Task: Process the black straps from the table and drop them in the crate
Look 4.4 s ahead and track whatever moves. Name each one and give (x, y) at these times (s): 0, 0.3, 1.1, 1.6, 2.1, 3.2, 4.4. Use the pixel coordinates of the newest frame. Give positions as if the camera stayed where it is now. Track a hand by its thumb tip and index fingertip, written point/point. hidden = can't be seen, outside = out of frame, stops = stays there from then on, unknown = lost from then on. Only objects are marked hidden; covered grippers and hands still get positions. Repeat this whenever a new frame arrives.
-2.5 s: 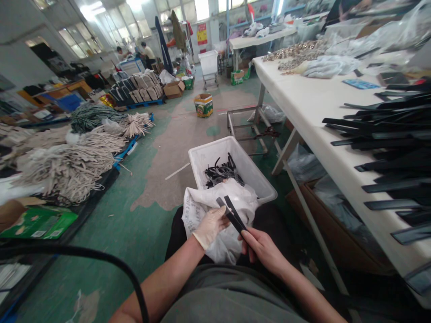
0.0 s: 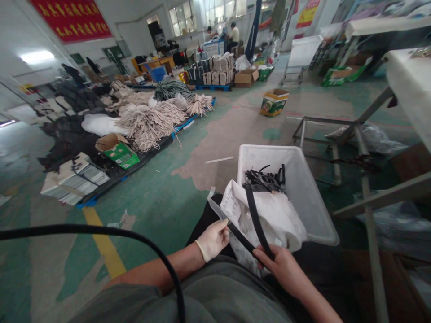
black strap: (241, 237) (242, 237) (241, 239) (235, 226) (253, 241) (254, 258) (305, 277)
black strap: (257, 222) (246, 214) (243, 219) (246, 215) (263, 217) (334, 239) (388, 214)
clear plastic sleeve: (215, 206) (220, 211) (210, 209) (218, 209) (232, 213) (251, 253) (287, 294)
left hand: (227, 219)/(224, 223) (236, 225)/(232, 228) (237, 229)/(232, 232) (244, 231)/(239, 232) (248, 229)/(240, 228) (227, 201)/(237, 206) (278, 257)/(275, 265)
right hand: (254, 248)/(259, 265) (253, 243)/(258, 257) (250, 246)/(257, 263) (252, 242)/(259, 257) (261, 245)/(262, 257) (294, 277)/(288, 279) (343, 216)/(324, 213)

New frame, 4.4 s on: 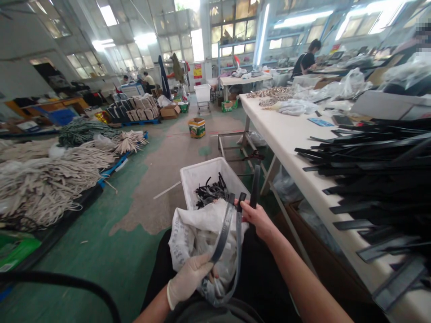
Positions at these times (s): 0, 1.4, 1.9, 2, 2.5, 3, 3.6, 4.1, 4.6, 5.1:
black strap: (237, 265) (252, 230) hidden hidden hidden hidden hidden hidden hidden hidden
black strap: (255, 188) (314, 185) (285, 201) (279, 212) (258, 229) (228, 229) (236, 238) (234, 239) (234, 228) (233, 240)
clear plastic sleeve: (230, 292) (226, 234) hidden hidden hidden hidden hidden hidden hidden hidden
clear plastic sleeve: hidden hidden hidden hidden (229, 240) (215, 249) (212, 248) (214, 256) (213, 256) (216, 261)
left hand: (218, 262)/(221, 271) (206, 192)/(206, 197) (226, 238)/(220, 241) (231, 252)/(221, 253) (222, 234)/(224, 239) (216, 269)/(221, 257) (211, 247)/(210, 253) (227, 267)/(229, 257) (226, 273)/(228, 263) (227, 278)/(228, 269)
right hand: (239, 201)/(234, 204) (290, 210)/(292, 218) (267, 220)/(262, 220) (260, 227)/(255, 227) (242, 240)/(238, 246) (213, 244)/(219, 255) (237, 220)/(223, 228) (232, 226)/(217, 227) (221, 236)/(210, 237) (222, 242)/(210, 249)

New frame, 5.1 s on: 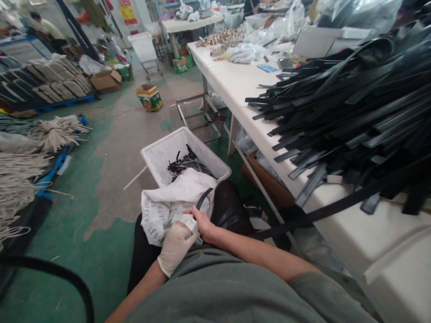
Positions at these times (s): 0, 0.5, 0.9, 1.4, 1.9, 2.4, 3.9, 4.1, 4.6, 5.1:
black strap: (202, 199) (205, 202) (205, 207) (200, 183) (206, 191) (195, 189) (178, 189) (187, 188) (163, 187) (162, 195)
black strap: hidden hidden hidden (195, 223) (189, 220) (181, 219) (176, 214) (170, 215) (138, 212) (151, 214)
clear plastic sleeve: (189, 222) (189, 226) (196, 231) (180, 231) (156, 209) (163, 214) (163, 213) (132, 208) (85, 209) (129, 211)
left hand: (199, 230)/(200, 223) (200, 238)/(202, 236) (202, 245)/(194, 254) (186, 226)/(186, 231) (152, 202)/(158, 204) (161, 206)/(170, 207) (175, 209)/(182, 209) (150, 206)/(157, 206) (142, 210)/(154, 208) (149, 211)/(159, 210)
right hand: (192, 205)/(183, 214) (198, 206)/(189, 209) (200, 202)/(190, 205) (193, 208)/(194, 214) (192, 218)/(203, 229) (187, 216)/(200, 228) (183, 213)/(192, 223) (182, 216)/(194, 228) (162, 215)/(173, 225) (168, 219)/(178, 228)

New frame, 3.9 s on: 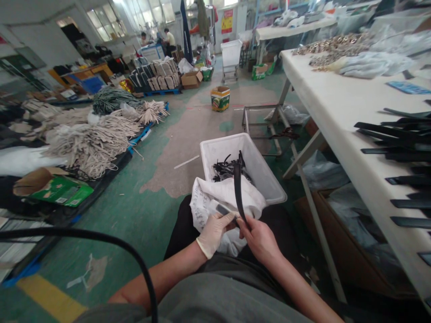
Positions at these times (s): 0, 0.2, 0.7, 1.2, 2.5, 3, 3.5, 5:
black strap: (238, 193) (250, 197) (227, 185) (220, 191) (211, 232) (302, 205) (295, 167) (307, 176)
black strap: (230, 215) (226, 214) (201, 197) (207, 203) (219, 202) (237, 233) (256, 243) (256, 236)
clear plastic sleeve: (219, 208) (198, 191) (171, 176) (192, 192) (210, 193) (228, 225) (239, 266) (239, 265)
left hand: (233, 211)/(236, 214) (214, 197)/(215, 199) (207, 197)/(214, 200) (209, 201)/(214, 203) (226, 211)/(231, 213) (188, 178)/(193, 177) (237, 219)/(238, 227) (236, 221)/(240, 213)
right hand: (238, 219)/(242, 233) (238, 222)/(244, 239) (220, 210)/(225, 224) (220, 216)/(225, 229) (233, 221)/(223, 217) (275, 228)/(271, 238) (272, 186)/(258, 185) (270, 191)/(272, 197)

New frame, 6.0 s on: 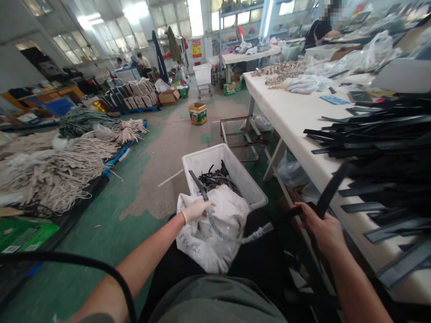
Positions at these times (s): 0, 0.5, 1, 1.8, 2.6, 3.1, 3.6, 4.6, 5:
black strap: (333, 189) (302, 184) (271, 205) (220, 211) (231, 185) (241, 170) (254, 200) (225, 205) (216, 216)
clear plastic sleeve: hidden hidden hidden (218, 216) (228, 219) (227, 212) (227, 206) (159, 203) (183, 217)
left hand: (216, 199)/(217, 206) (214, 201)/(209, 204) (206, 216)/(207, 217) (218, 185)/(223, 183) (228, 225)/(227, 230) (230, 243)/(228, 237) (209, 237)/(214, 233) (159, 210)/(162, 208) (186, 216)/(190, 220)
right hand: (299, 203)/(295, 203) (284, 201)/(278, 201) (257, 214)/(250, 216) (210, 237)/(218, 243) (225, 205)/(222, 209) (229, 188)/(226, 192) (243, 175)/(240, 177) (227, 222)/(223, 221) (225, 235)/(222, 243)

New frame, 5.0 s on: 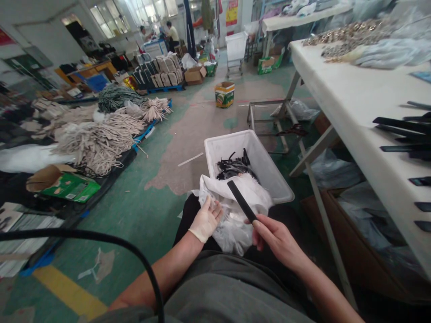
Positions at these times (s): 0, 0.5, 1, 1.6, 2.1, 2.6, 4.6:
black strap: (243, 203) (229, 220) (228, 215) (220, 200) (228, 210) (233, 213) (284, 219)
clear plastic sleeve: (205, 197) (199, 197) (200, 196) (201, 192) (206, 196) (204, 193) (248, 251)
left hand: (209, 197)/(212, 201) (207, 196)/(212, 198) (209, 196)/(213, 199) (209, 193)/(215, 194) (218, 198)/(224, 200) (212, 194)/(217, 196) (245, 225)/(248, 236)
right hand: (252, 223)/(247, 229) (242, 233)/(251, 249) (237, 223)/(232, 215) (229, 207)/(224, 192) (227, 215)/(221, 199) (264, 229)/(246, 229) (358, 188)/(340, 183)

